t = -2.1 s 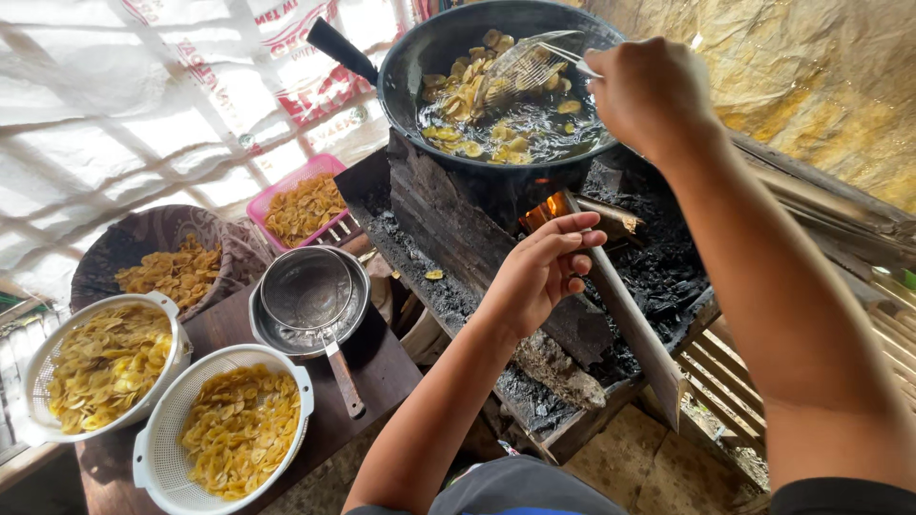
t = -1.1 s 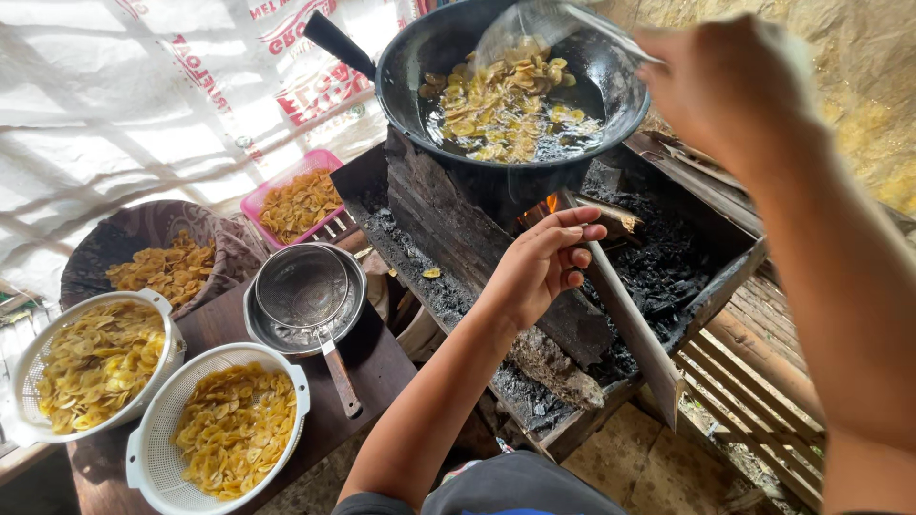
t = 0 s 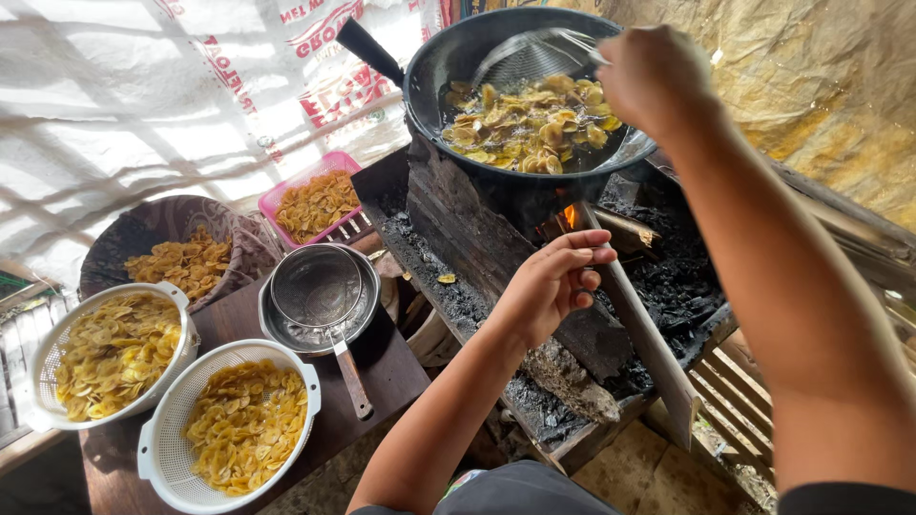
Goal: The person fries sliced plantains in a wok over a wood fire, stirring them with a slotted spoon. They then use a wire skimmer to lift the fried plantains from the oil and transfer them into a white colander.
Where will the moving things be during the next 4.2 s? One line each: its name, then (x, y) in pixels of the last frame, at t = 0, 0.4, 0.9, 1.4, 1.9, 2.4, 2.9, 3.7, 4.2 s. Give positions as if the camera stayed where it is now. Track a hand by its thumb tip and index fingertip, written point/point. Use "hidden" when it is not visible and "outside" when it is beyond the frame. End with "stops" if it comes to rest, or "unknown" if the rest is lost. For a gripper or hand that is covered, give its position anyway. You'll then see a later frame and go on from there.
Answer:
wire skimmer: (532, 57) (468, 80) (635, 77) (576, 86) (614, 102) (548, 30) (588, 76) (527, 43) (614, 76)
batch of plantain slices: (527, 123) (525, 124) (559, 117) (539, 116) (528, 116) (529, 109) (535, 119) (527, 115) (548, 135)
left hand: (588, 252)/(604, 235) (590, 263)/(609, 246) (635, 277)/(653, 262) (619, 273)/(637, 259) (631, 268)/(649, 254) (620, 274)/(635, 252) (627, 271)/(644, 253) (594, 275)/(609, 256) (615, 255)/(631, 238)
right hand: (604, 72)/(610, 64) (575, 112)/(556, 101) (801, 97)/(770, 74) (663, 130)/(662, 108) (755, 111)/(750, 92) (663, 71)/(662, 54) (701, 123)/(697, 104) (598, 79)/(599, 65) (761, 102)/(747, 76)

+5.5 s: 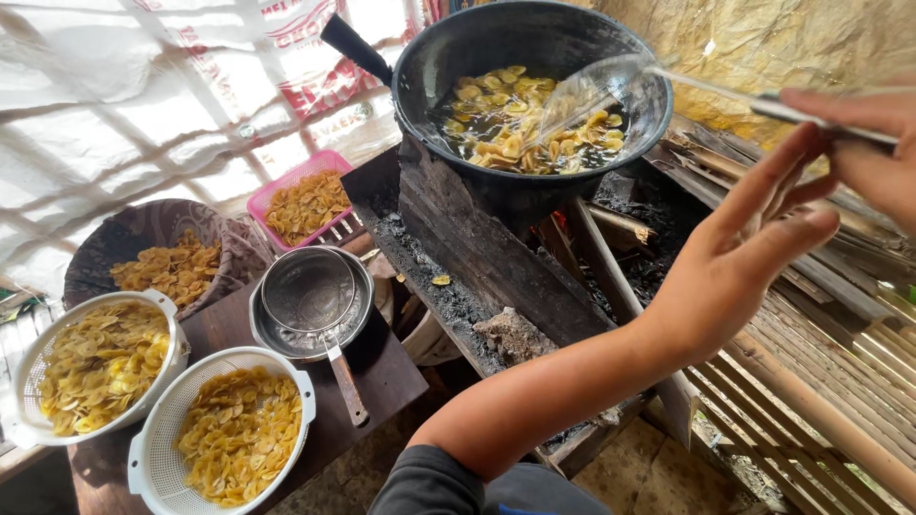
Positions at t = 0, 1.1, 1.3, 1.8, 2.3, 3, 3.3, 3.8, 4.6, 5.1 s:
wire skimmer: (598, 89) (587, 41) (594, 60) (592, 73) (514, 9) (589, 65) (563, 101) (467, 27) (626, 92) (529, 66)
batch of plantain slices: (527, 123) (512, 102) (512, 104) (508, 108) (503, 108) (514, 126) (497, 114) (487, 120) (522, 116) (495, 106)
left hand: (812, 227)/(796, 139) (664, 221)/(652, 178) (665, 227)/(658, 187) (666, 222)/(655, 185) (613, 229)/(606, 193) (647, 244)/(647, 208) (643, 252)/(645, 216) (622, 259)/(627, 226) (650, 259)/(660, 230) (641, 253)/(650, 226)
right hand: (816, 139)/(770, 103) (750, 79)/(734, 45) (697, 94)/(685, 69) (731, 114)/(714, 90) (610, 29)/(599, 5) (778, 87)/(742, 49) (656, 123)/(640, 101) (543, 49)/(542, 28) (778, 126)/(749, 109) (605, 133)/(592, 110)

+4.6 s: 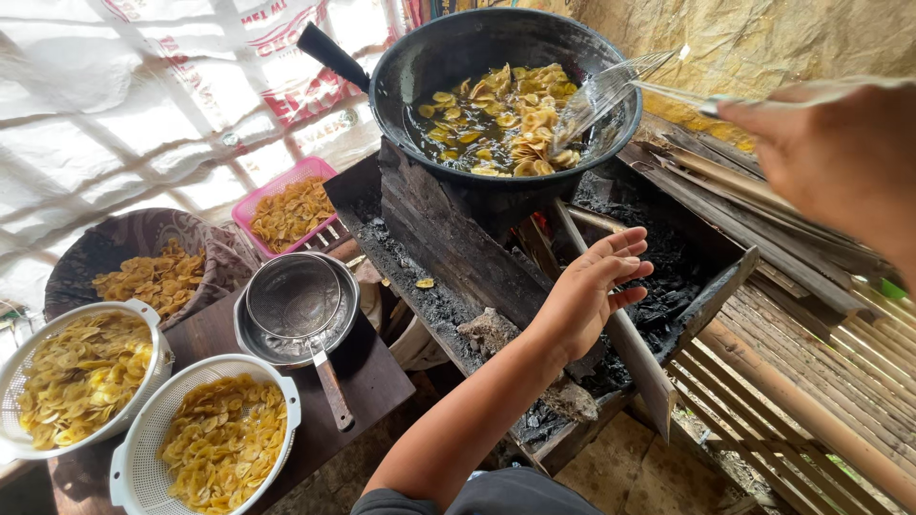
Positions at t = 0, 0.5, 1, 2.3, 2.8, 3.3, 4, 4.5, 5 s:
wire skimmer: (604, 94) (511, 70) (503, 26) (491, 18) (509, 65) (587, 114) (529, 34) (530, 43) (506, 13)
batch of plantain slices: (504, 119) (478, 109) (503, 106) (489, 117) (507, 118) (499, 117) (490, 110) (495, 119) (490, 119)
left hand: (631, 257)/(641, 229) (622, 252)/(632, 226) (602, 248)/(612, 221) (577, 261)/(587, 232) (585, 256)/(599, 228) (601, 260)/(617, 232) (562, 257)/(577, 230) (568, 263)/(583, 239) (547, 265)/(559, 241)
right hand: (749, 125)/(722, 110) (586, 134)/(573, 113) (576, 69)/(568, 51) (555, 40)/(554, 47) (623, 78)/(592, 67) (740, 143)/(716, 123) (666, 97)/(659, 74) (639, 77)/(636, 64) (579, 44)/(581, 19)

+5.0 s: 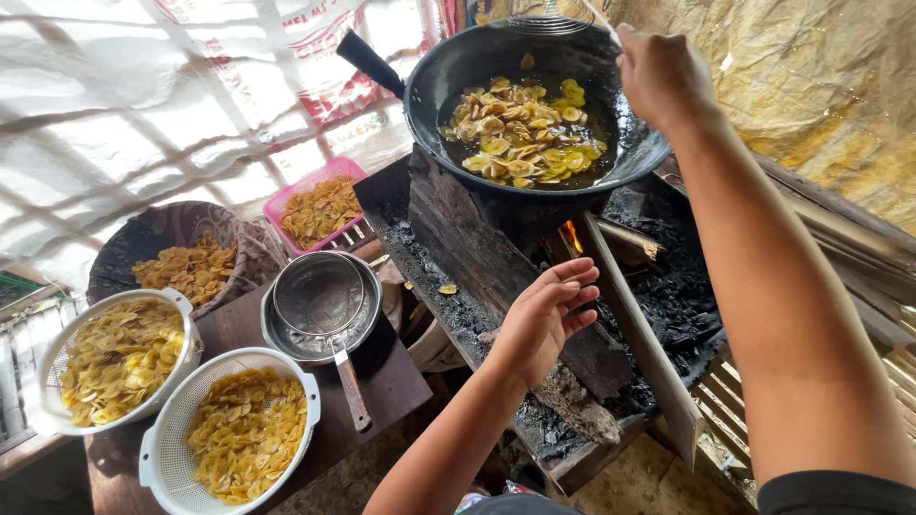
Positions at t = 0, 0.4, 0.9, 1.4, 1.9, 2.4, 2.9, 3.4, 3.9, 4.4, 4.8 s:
wire skimmer: (547, 24) (598, 73) (526, 59) (487, 97) (518, 138) (526, 81) (507, 43) (585, 94) (590, 128) (570, 48) (572, 83)
batch of plantain slices: (524, 130) (525, 130) (500, 122) (503, 140) (495, 141) (499, 123) (499, 124) (546, 139) (525, 130) (522, 122) (533, 134)
left hand: (576, 284)/(590, 259) (577, 278)/(594, 255) (569, 281)/(588, 257) (584, 281)/(604, 257) (570, 281)/(589, 256) (559, 275)/(577, 251) (568, 280)/(585, 256) (591, 283)/(611, 260) (597, 291)/(617, 266) (557, 286)/(573, 258) (518, 283)/(529, 252)
right hand: (621, 58)/(624, 32) (708, 92)/(705, 99) (633, 105)/(635, 94) (644, 151)/(640, 116) (619, 164)/(634, 165) (610, 122)/(617, 98) (564, 91)/(565, 64) (717, 155)/(698, 126) (736, 155)/(728, 130) (676, 109)/(676, 81) (662, 121)/(645, 107)

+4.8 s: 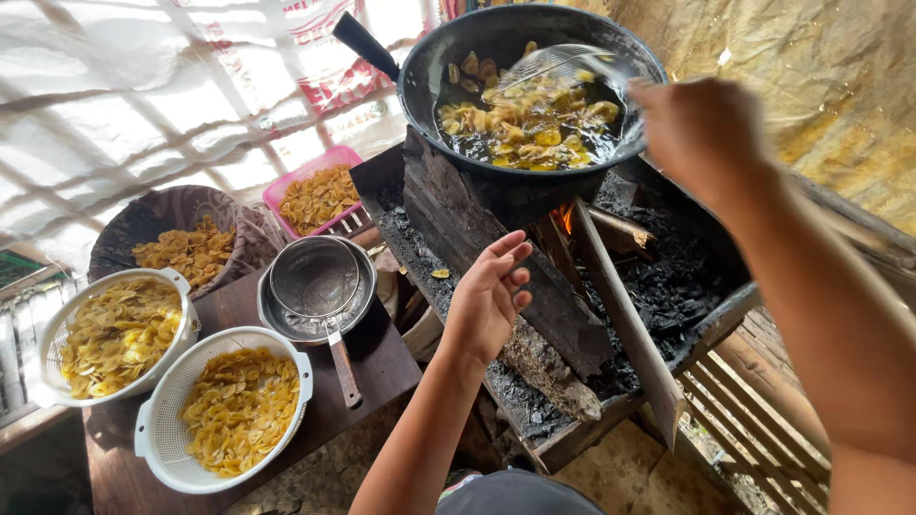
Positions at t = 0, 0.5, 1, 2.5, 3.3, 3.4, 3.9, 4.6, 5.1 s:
wire skimmer: (570, 69) (501, 34) (537, 34) (595, 36) (624, 109) (622, 115) (617, 140) (554, 119) (518, 103)
mesh strainer with dark handle: (318, 285) (318, 285) (322, 284) (324, 40) (400, 3) (410, 3) (431, 18) (451, 24) (451, 30)
batch of plantain slices: (530, 117) (505, 118) (525, 119) (521, 118) (504, 112) (511, 111) (512, 110) (497, 100) (494, 88)
left hand: (511, 261)/(523, 233) (507, 277)/(514, 249) (373, 318)/(363, 306) (324, 245)/(325, 216) (394, 153)/(397, 132) (400, 150)/(402, 132) (419, 147)/(423, 136) (429, 155)/(431, 140) (435, 158)/(438, 146)
right hand: (655, 107)/(639, 94) (556, 70)/(553, 59) (601, 68)/(596, 59) (668, 94)/(676, 86) (628, 48)/(649, 51) (620, 50)/(644, 51) (615, 59)/(640, 55) (621, 127)/(635, 113) (563, 141)/(569, 138)

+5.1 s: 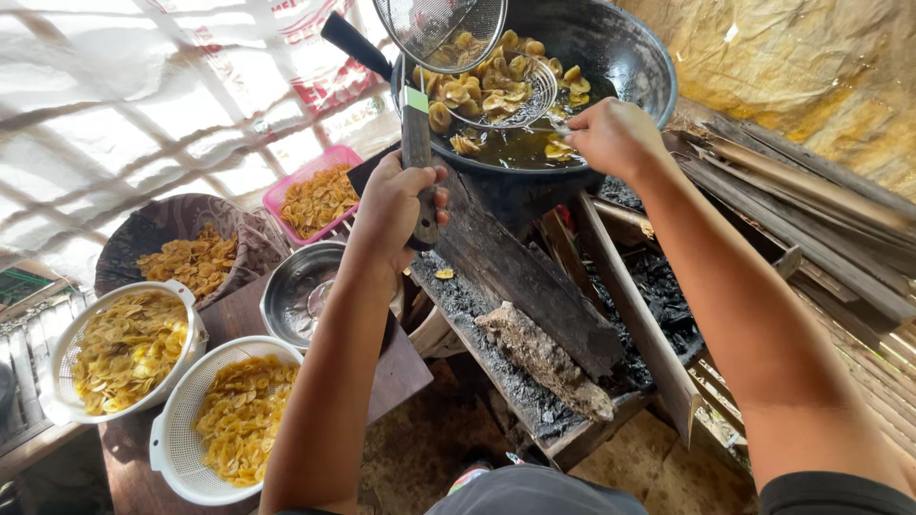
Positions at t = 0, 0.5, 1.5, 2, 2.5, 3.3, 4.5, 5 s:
wire skimmer: (515, 97) (595, 66) (629, 36) hidden hidden (521, 118) hidden hidden
mesh strainer with dark handle: (438, 29) (417, 48) (528, 74) (506, 77) (489, 66) (470, 33) (493, 69) (527, 76)
batch of plantain slices: (490, 83) (546, 62) (531, 58) (508, 75) (487, 66) (476, 32) (491, 70) (525, 72)
left hand: (430, 165)/(433, 152) (413, 153)/(417, 152) (475, 127)/(499, 134) (458, 133)/(481, 140) (437, 125)/(461, 135) (425, 67)/(451, 81) (446, 118)/(469, 130) (477, 119)/(498, 132)
right hand: (565, 135)/(570, 130) (682, 104)/(678, 102) (656, 38)/(676, 53) (754, 58)/(797, 58) (716, 38)/(730, 54) (595, 106)/(592, 99) unknown

